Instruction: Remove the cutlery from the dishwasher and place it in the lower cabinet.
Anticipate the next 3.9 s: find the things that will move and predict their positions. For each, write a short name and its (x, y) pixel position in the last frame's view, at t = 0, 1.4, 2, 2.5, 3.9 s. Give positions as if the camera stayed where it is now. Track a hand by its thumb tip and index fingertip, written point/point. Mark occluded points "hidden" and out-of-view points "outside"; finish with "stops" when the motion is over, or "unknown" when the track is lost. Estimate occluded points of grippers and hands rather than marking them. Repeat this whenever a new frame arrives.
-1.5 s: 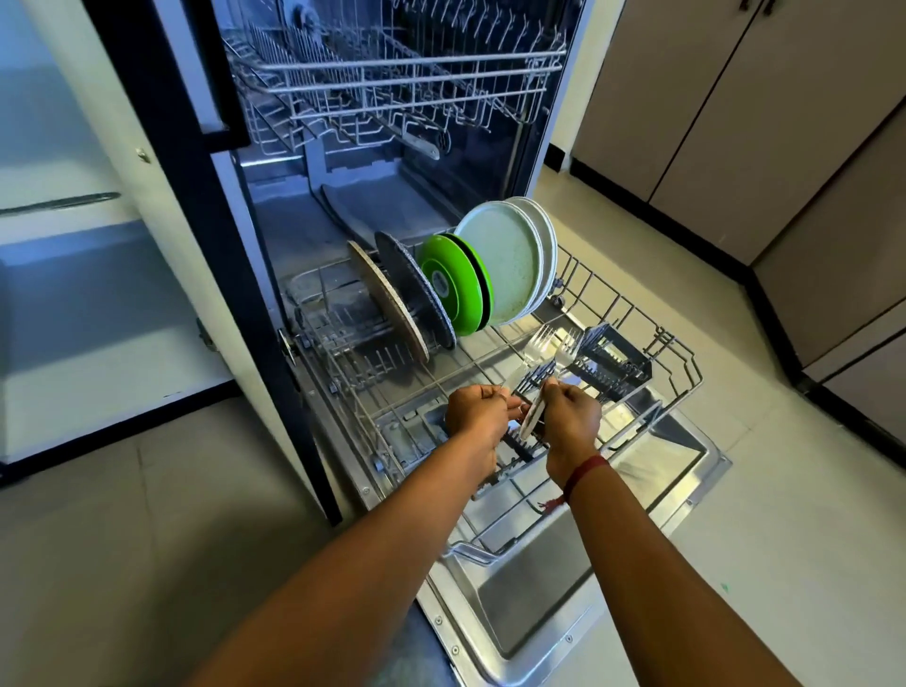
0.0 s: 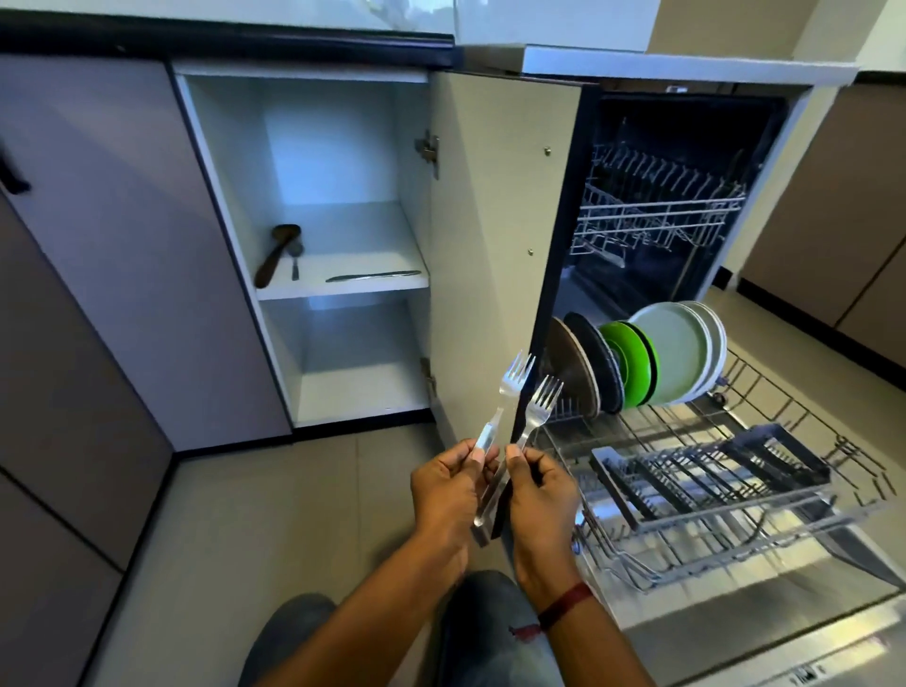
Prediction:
silver fork: (497, 418) (321, 266) (311, 254) (313, 261) (309, 248)
silver fork: (518, 450) (346, 290) (321, 268) (321, 270) (309, 250)
left hand: (478, 452)/(486, 441) (321, 289)/(327, 287) (302, 273)/(309, 273) (310, 279)/(317, 283) (310, 276)/(304, 277)
right hand: (508, 449)/(495, 451) (340, 284)/(331, 289) (316, 265)/(311, 268) (313, 266)/(312, 276) (306, 257)/(305, 260)

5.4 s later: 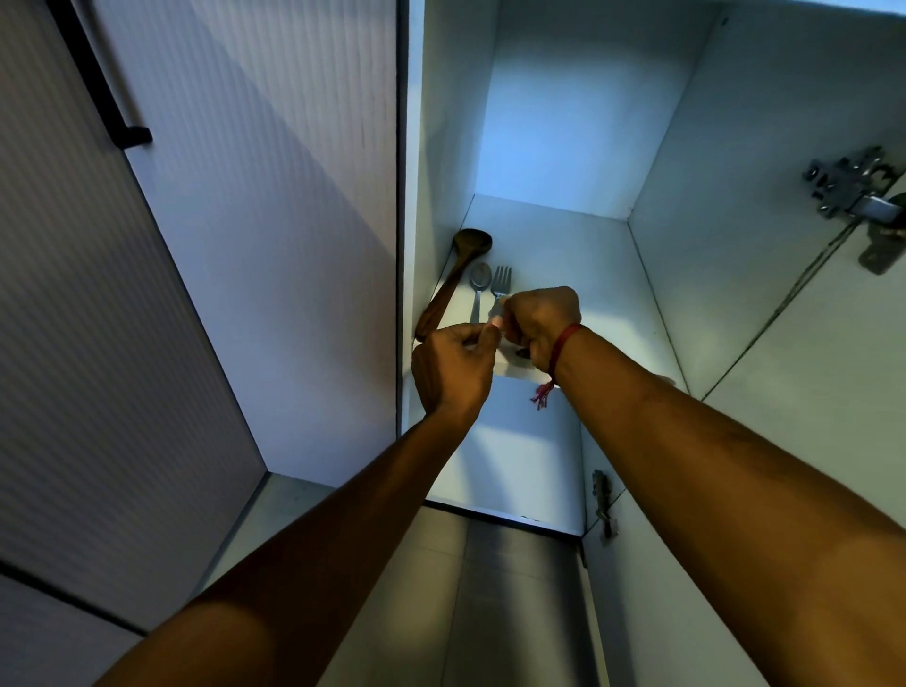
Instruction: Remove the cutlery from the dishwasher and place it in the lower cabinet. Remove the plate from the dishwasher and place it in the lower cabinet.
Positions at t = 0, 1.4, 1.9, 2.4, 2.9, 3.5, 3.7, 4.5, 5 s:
left hand: (494, 319)/(486, 325) outside outside outside outside outside outside outside outside
right hand: (504, 305)/(503, 310) outside outside outside outside outside outside outside outside

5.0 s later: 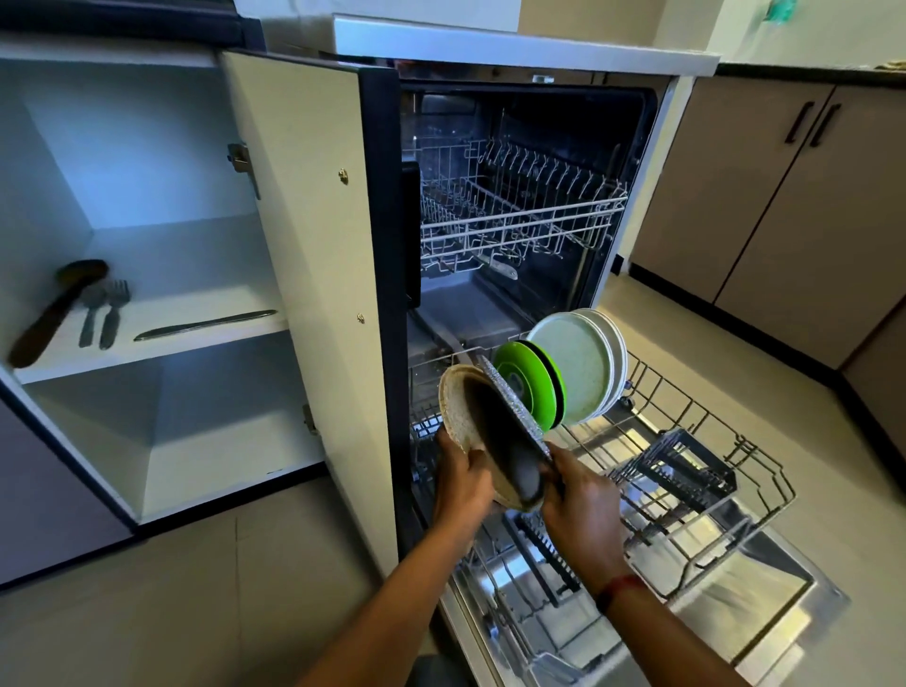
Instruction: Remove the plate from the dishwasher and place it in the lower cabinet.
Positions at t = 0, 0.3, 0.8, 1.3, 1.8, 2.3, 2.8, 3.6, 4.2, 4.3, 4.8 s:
brown speckled plate: (481, 432) (480, 481) (473, 505) (479, 529) hidden hidden hidden hidden hidden hidden hidden
dark gray speckled plate: (512, 418) (531, 458) (548, 492) (554, 507) (555, 521) (538, 570) (433, 656) (189, 543) (158, 363) (156, 337) (178, 277)
left hand: (478, 445)/(449, 417) (461, 454)/(478, 448) (463, 495)/(504, 493) (471, 488)/(509, 489) (466, 486)/(463, 456) (436, 545)/(436, 505) (288, 666)/(291, 611) outside/(3, 532) (1, 380)/(10, 363) (11, 360)/(17, 344) (28, 250)/(66, 258)
right hand: (545, 474)/(542, 449) (535, 540)/(521, 493) (589, 518)/(597, 494) (641, 511)/(644, 488) (653, 533)/(649, 509) (645, 584)/(645, 553) (543, 654)/(547, 608) (284, 516)/(280, 492) (237, 341)/(231, 323) (231, 317)/(225, 302) (248, 260)/(236, 257)

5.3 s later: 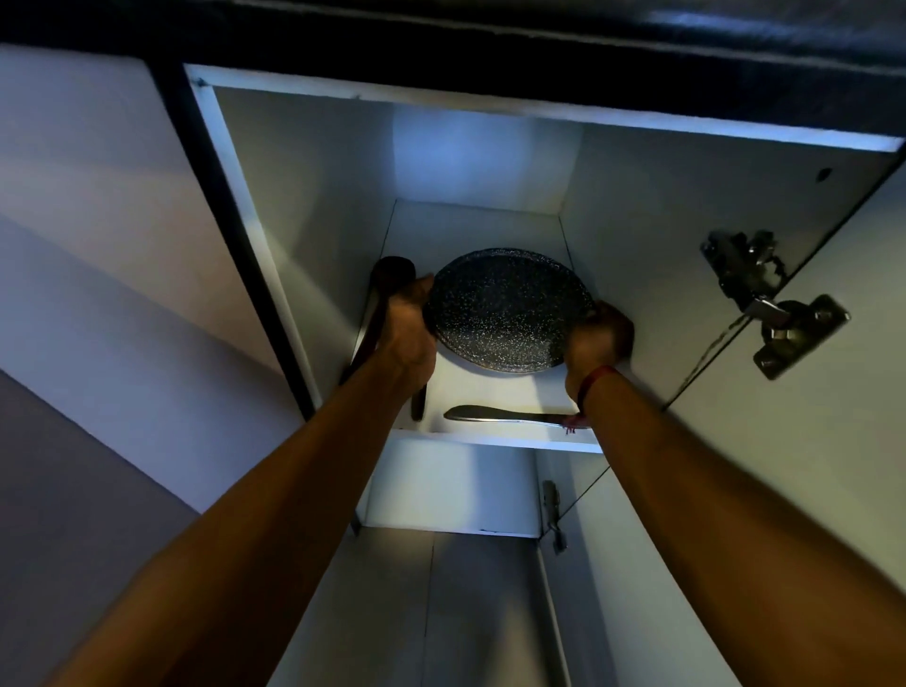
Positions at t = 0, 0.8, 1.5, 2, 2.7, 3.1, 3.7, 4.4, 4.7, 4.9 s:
left hand: (428, 281)/(467, 284) (444, 286)/(461, 291) (454, 294)/(461, 299) (503, 389)/(476, 335) outside outside outside outside outside outside
right hand: (597, 323)/(575, 324) (572, 319)/(568, 331) (580, 337)/(582, 330) (539, 386)/(575, 349) outside outside outside outside outside outside

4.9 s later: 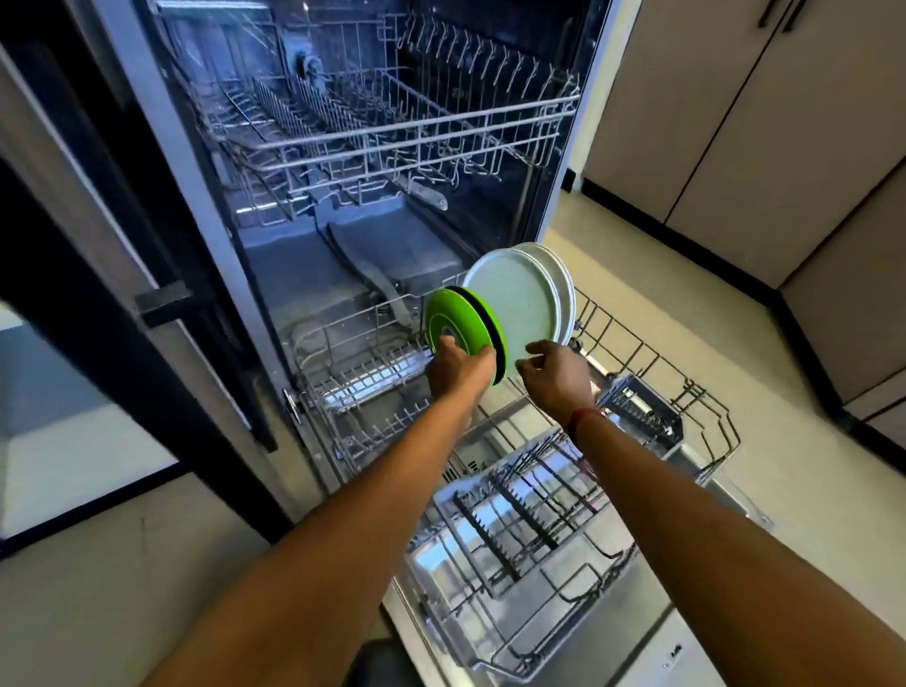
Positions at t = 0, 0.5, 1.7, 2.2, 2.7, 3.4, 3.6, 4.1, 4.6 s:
green divided plate: (457, 329) (457, 328) (454, 316) (451, 298) (463, 365) (466, 441) (457, 455) (417, 517) (450, 600)
green divided plate: (490, 327) (486, 323) (529, 357) (555, 361) (560, 401) (562, 458) (555, 479) (498, 573) (435, 652)
left hand: (486, 348)/(452, 338) (497, 339)/(458, 345) (508, 315)/(476, 327) (477, 315)/(454, 322) (441, 373)/(443, 383) (432, 479)/(434, 438) (421, 510)/(419, 460) (399, 598)/(416, 543) outside/(337, 622)
right hand: (522, 360)/(528, 347) (498, 350)/(508, 332) (561, 350)/(564, 340) (614, 367)/(616, 354) (622, 432)/(615, 425) (630, 493)/(637, 481) (629, 514)/(630, 500) (603, 594)/(564, 571) (538, 681)/(516, 632)

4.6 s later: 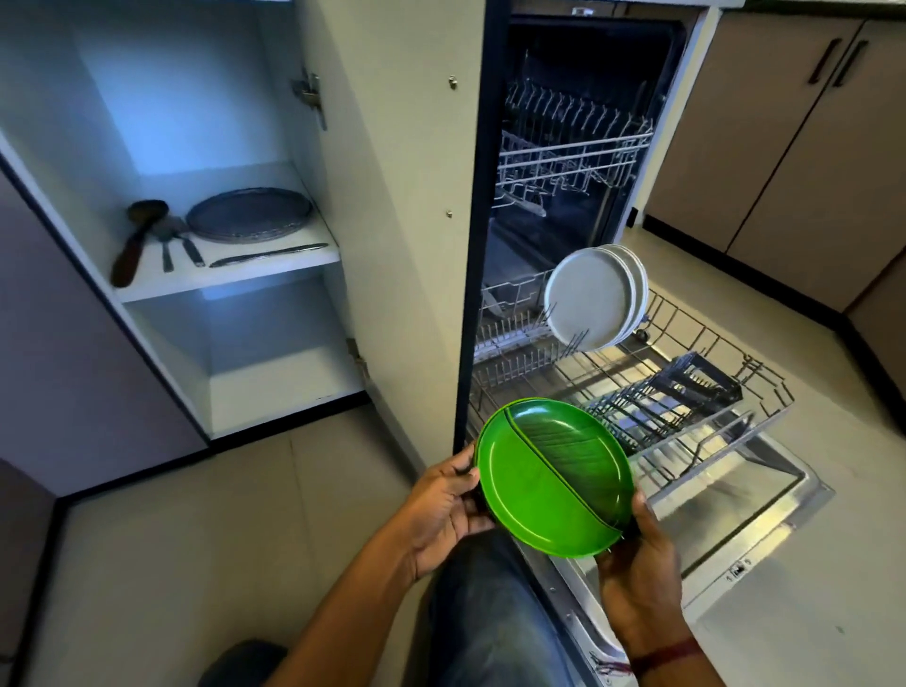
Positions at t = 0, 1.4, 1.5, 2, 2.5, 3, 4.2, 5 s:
green divided plate: (552, 479) (268, 399) (255, 365) (204, 250) (219, 209) (235, 203) (228, 199) (212, 189)
green divided plate: (555, 476) (267, 395) (255, 361) (204, 247) (212, 196) (229, 188) (223, 186) (206, 176)
left hand: (480, 476)/(494, 441) (197, 389)/(214, 365) (184, 368)/(204, 346) (146, 261)/(159, 250) (163, 203)/(167, 197) (171, 173)/(194, 185) (199, 185)/(197, 193) (219, 269)/(201, 239)
right hand: (629, 497)/(610, 476) (354, 412)/(366, 391) (342, 381)/(354, 362) (280, 248)/(269, 246) (285, 194)/(283, 201) (293, 188)/(293, 197) (268, 189)/(276, 192) (250, 237)/(268, 219)

